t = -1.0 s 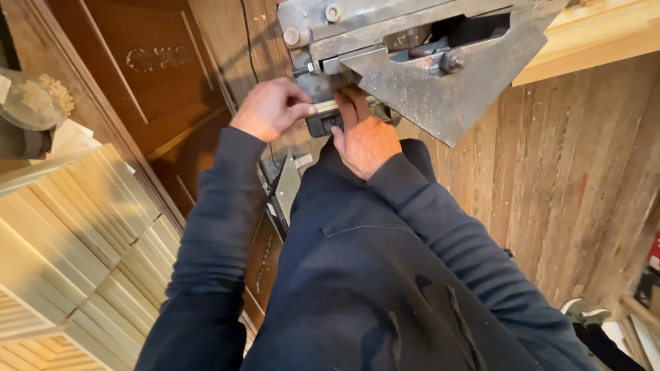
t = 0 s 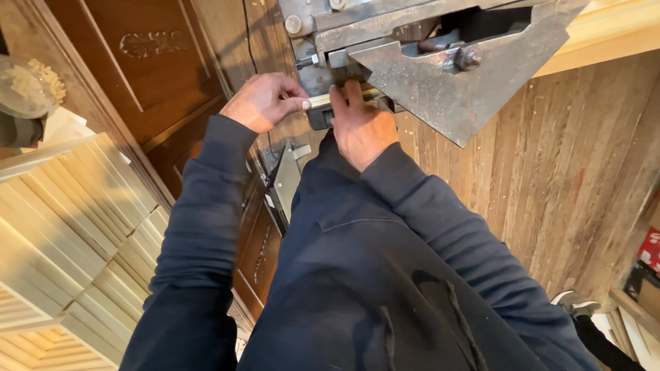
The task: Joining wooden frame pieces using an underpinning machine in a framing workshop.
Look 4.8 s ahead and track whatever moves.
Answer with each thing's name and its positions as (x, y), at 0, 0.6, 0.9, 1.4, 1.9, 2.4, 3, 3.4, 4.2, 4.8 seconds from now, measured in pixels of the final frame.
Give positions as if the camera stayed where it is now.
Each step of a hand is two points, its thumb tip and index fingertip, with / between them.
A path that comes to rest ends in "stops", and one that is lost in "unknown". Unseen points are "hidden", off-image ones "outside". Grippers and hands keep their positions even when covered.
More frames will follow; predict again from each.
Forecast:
left hand: (307, 104)/(302, 101) (298, 104)/(297, 96) (297, 106)/(295, 102) (299, 104)/(292, 100) (293, 103)/(292, 105) (295, 100)/(293, 103) (296, 100)/(293, 104) (300, 102)/(294, 105) (299, 107)/(298, 106) (296, 106)/(295, 106)
right hand: (335, 123)/(337, 90) (336, 134)/(332, 82) (338, 137)/(331, 84) (335, 134)/(332, 83) (336, 134)/(336, 81) (324, 129)/(335, 80) (315, 129)/(340, 80) (316, 130)/(342, 81) (319, 135)/(343, 85) (321, 135)/(344, 85)

